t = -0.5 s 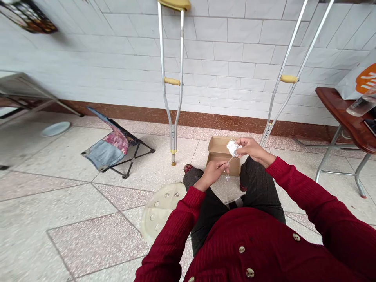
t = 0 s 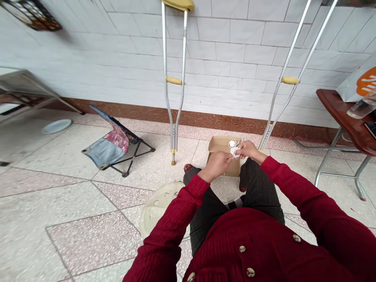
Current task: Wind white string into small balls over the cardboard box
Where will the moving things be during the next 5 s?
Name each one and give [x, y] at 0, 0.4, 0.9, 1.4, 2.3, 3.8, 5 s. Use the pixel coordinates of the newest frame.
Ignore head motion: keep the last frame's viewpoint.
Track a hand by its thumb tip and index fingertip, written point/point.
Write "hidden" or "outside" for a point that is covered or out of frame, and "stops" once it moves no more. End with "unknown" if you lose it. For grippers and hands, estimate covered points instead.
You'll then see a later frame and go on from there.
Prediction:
white string ball: [235, 152] [233, 172] [230, 148] [233, 169] [236, 171] [234, 146] [239, 176]
left hand: [233, 158]/[231, 165] [228, 157]/[226, 165] [231, 165]/[230, 174] [225, 153]/[223, 160] [228, 158]/[229, 162] [227, 160]/[227, 167] [234, 169]/[239, 163]
right hand: [234, 156]/[238, 154] [236, 176]/[234, 174] [232, 152]/[231, 147] [236, 171]/[234, 167] [238, 173]/[237, 171] [235, 148]/[234, 146] [240, 178]/[240, 174]

